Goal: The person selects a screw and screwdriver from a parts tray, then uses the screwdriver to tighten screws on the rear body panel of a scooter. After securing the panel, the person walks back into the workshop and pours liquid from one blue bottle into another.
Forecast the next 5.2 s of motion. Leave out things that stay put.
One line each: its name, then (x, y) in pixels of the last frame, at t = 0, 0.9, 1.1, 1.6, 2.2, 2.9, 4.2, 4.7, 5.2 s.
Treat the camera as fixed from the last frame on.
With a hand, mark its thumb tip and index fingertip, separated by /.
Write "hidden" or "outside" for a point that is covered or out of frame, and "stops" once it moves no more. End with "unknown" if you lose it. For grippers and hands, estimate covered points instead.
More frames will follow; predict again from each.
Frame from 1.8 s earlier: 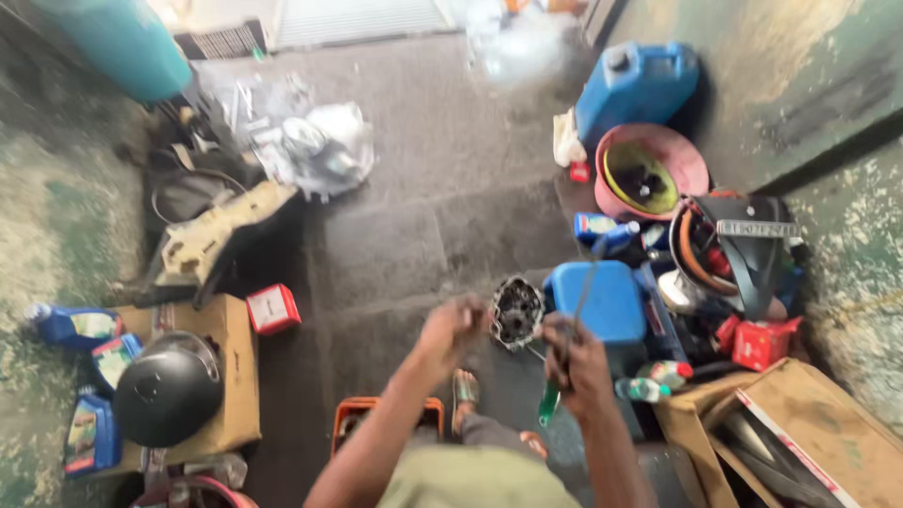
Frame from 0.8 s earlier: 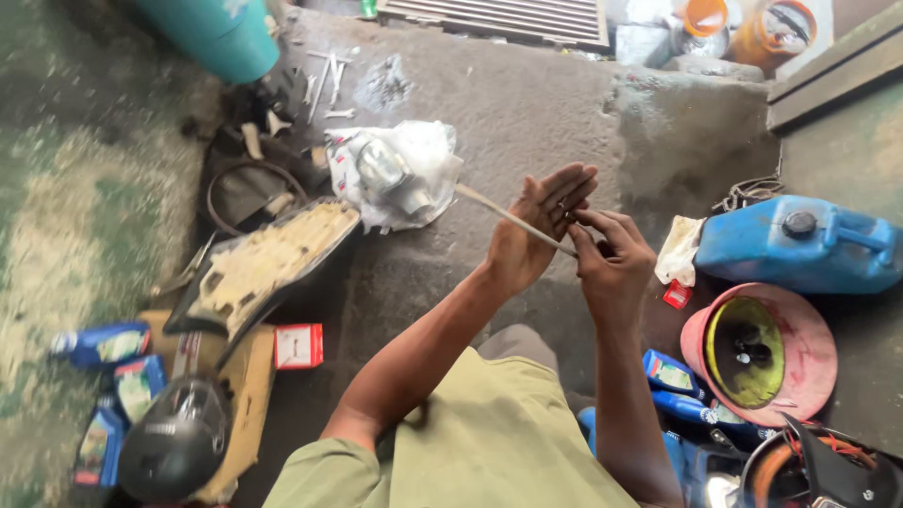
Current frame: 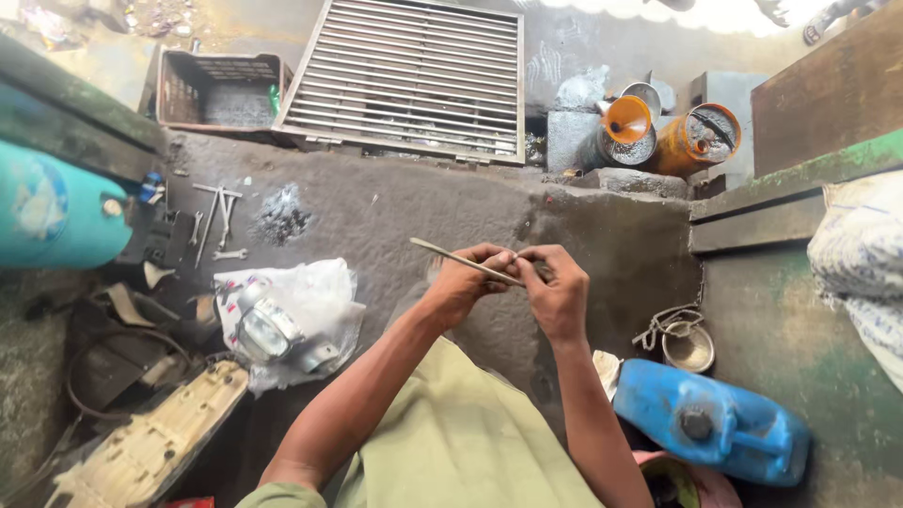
long green-handled screwdriver: (487, 270) outside outside outside outside outside outside outside outside
left hand: (502, 252)/(511, 258) outside outside outside outside outside outside outside outside
right hand: (523, 255)/(526, 253) outside outside outside outside outside outside outside outside

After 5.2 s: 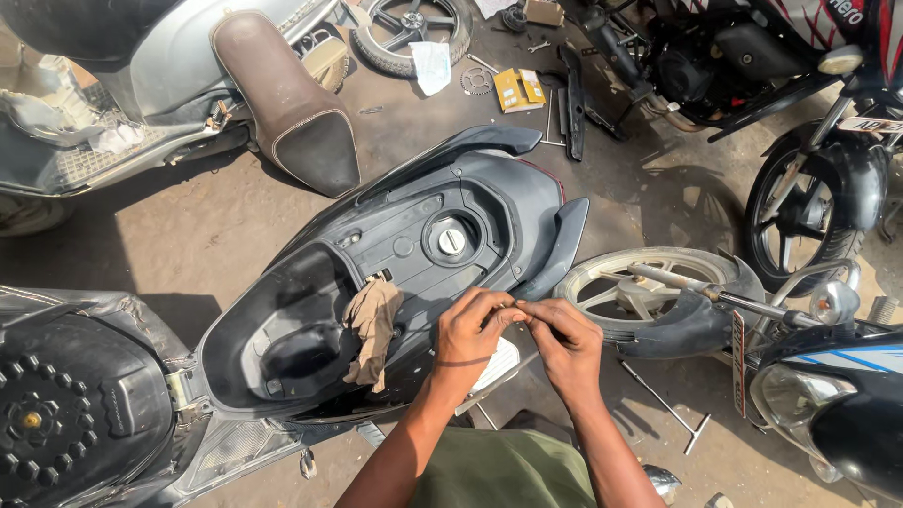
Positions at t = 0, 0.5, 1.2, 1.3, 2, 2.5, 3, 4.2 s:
long green-handled screwdriver: (519, 367) (520, 283) (564, 243) (556, 229) (507, 260) (579, 239) (594, 236) (541, 206)
small metal screw: (514, 303) hidden hidden hidden (505, 322) hidden hidden hidden
left hand: (519, 311)/(508, 300) (499, 260)/(495, 254) (493, 260)/(492, 265) (509, 275)/(508, 279) (492, 325)/(499, 323) (499, 326)/(502, 323) (498, 316)/(496, 316) (501, 315)/(501, 314)
right hand: (531, 316)/(524, 302) (514, 260)/(503, 259) (576, 313)/(563, 305) (557, 292)/(546, 278) (512, 316)/(510, 314) (563, 287)/(562, 284) (574, 285)/(574, 281) (530, 248)/(529, 245)

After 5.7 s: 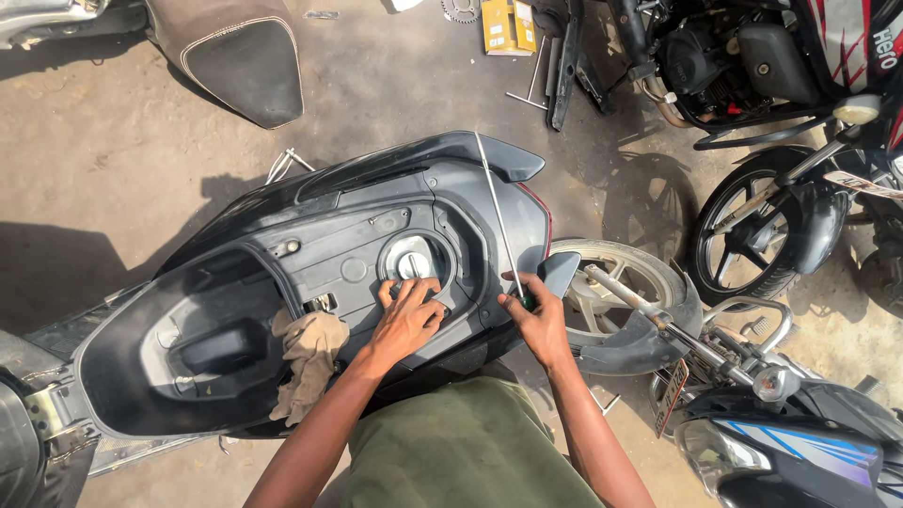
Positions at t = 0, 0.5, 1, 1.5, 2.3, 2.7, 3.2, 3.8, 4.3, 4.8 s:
long green-handled screwdriver: (502, 233) (505, 237) (508, 247) (467, 242) (530, 254) (525, 257) (519, 256) (519, 256) (605, 305) (387, 294)
left hand: (437, 319)/(437, 320) (429, 309)/(427, 301) (436, 307)/(435, 305) (444, 292)/(444, 283) (424, 311)/(437, 299) (425, 312)/(433, 300) (433, 301)/(433, 297) (437, 298)/(433, 297) (437, 299)/(436, 294) (438, 294)/(433, 282)
right hand: (501, 298)/(505, 280) (484, 285)/(484, 280) (489, 291)/(489, 285) (452, 287)/(451, 286) (508, 294)/(507, 288) (507, 299)/(507, 292) (506, 298)/(505, 290) (510, 313)/(520, 275) (678, 348)/(683, 322) (417, 325)/(412, 264)

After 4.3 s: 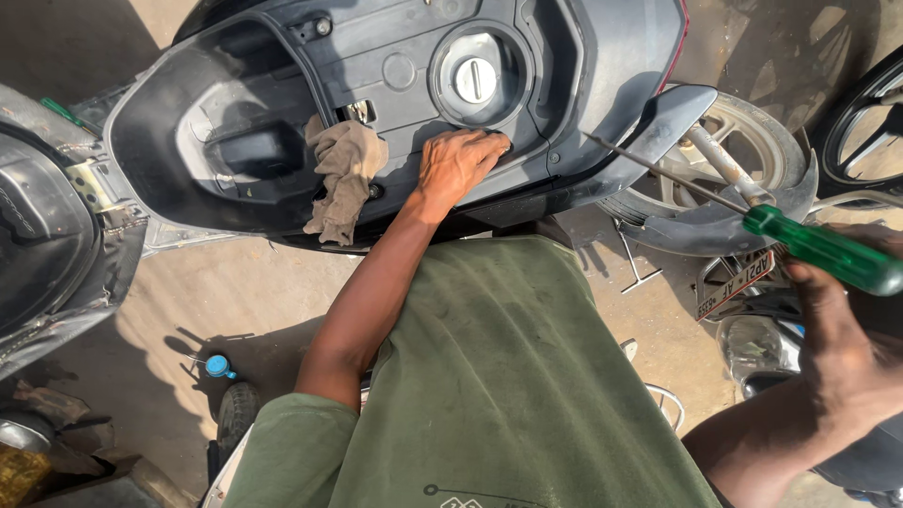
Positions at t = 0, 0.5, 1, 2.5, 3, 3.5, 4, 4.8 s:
long green-handled screwdriver: (727, 202) (442, 135) (600, 93) (562, 163) (616, 170) (606, 135) (593, 133) (617, 130)
left hand: (500, 150)/(500, 143) (502, 143)/(498, 127) (516, 139)/(514, 130) (517, 144)/(516, 134) (512, 134)/(509, 129) (513, 128)/(514, 117) stops
right hand: (813, 281)/(835, 247) (472, 181)/(479, 100) (561, 124)/(563, 119) (555, 170)/(548, 153) (588, 210)/(630, 129) (610, 188)/(644, 135) (608, 148)/(653, 114) (649, 132)/(699, 114)

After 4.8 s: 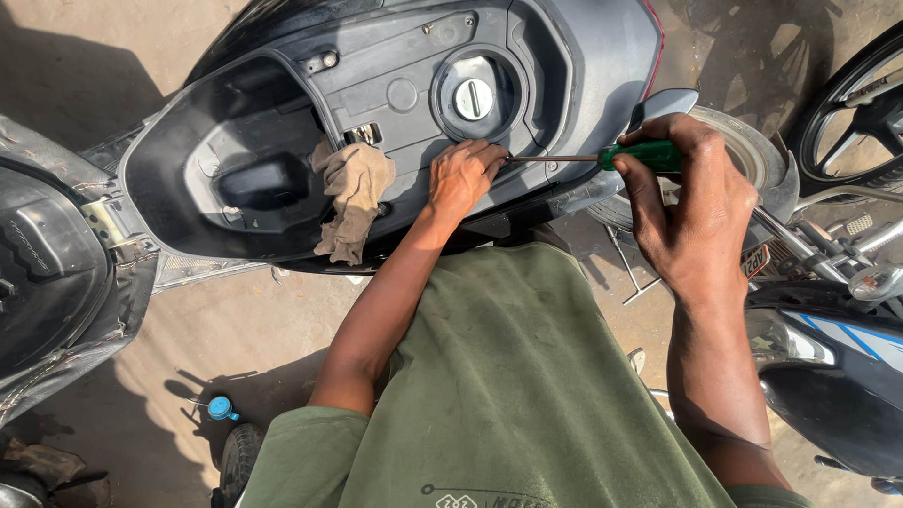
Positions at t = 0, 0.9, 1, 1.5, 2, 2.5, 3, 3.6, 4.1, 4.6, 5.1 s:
long green-handled screwdriver: (590, 158) (556, 178) (555, 175) (550, 177) (559, 176) (563, 180) (561, 174) (549, 172) (568, 166) (551, 162) (531, 158)
left hand: (500, 162)/(501, 151) (501, 163)/(501, 154) (502, 163)/(501, 154) (501, 160)/(503, 153) (500, 160)/(503, 154) (505, 163)/(501, 157) (505, 161)/(502, 155) (503, 162)/(502, 152) (490, 139)/(523, 95) (547, 195)/(506, 187) (520, 136)/(533, 154)
right hand: (617, 158)/(657, 141) (566, 198)/(611, 156) (566, 212)/(601, 176) (557, 193)/(575, 152) (558, 192)/(596, 162) (572, 201)/(589, 162) (554, 185)/(595, 142) (565, 204)/(565, 160) (582, 180)/(627, 143) (587, 185)/(591, 166) (647, 152)/(676, 128)

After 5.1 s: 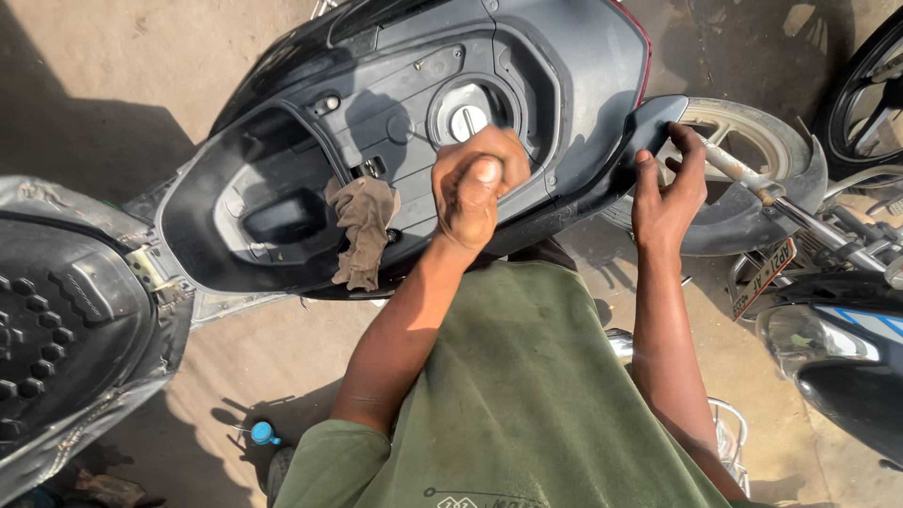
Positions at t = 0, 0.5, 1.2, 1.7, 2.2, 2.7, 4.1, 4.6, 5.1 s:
long green-handled screwdriver: (514, 177) (491, 176) (520, 169) (498, 172) (515, 170) (536, 167) (530, 201) hidden hidden
left hand: (500, 159)/(519, 172) (491, 177)/(504, 163) (469, 170)/(475, 161) (463, 180)/(472, 170) (552, 165)/(540, 189) (558, 192)/(582, 167) (575, 246)/(568, 196) (567, 185)/(580, 180) (597, 166)/(557, 198)
right hand: (645, 154)/(673, 128) (612, 140)/(649, 113) (495, 192)/(498, 182) (479, 179)/(487, 175) (487, 183)/(486, 166) (507, 176)/(513, 157) (531, 171)/(536, 148) (531, 146)/(528, 133) (496, 172)/(506, 131)

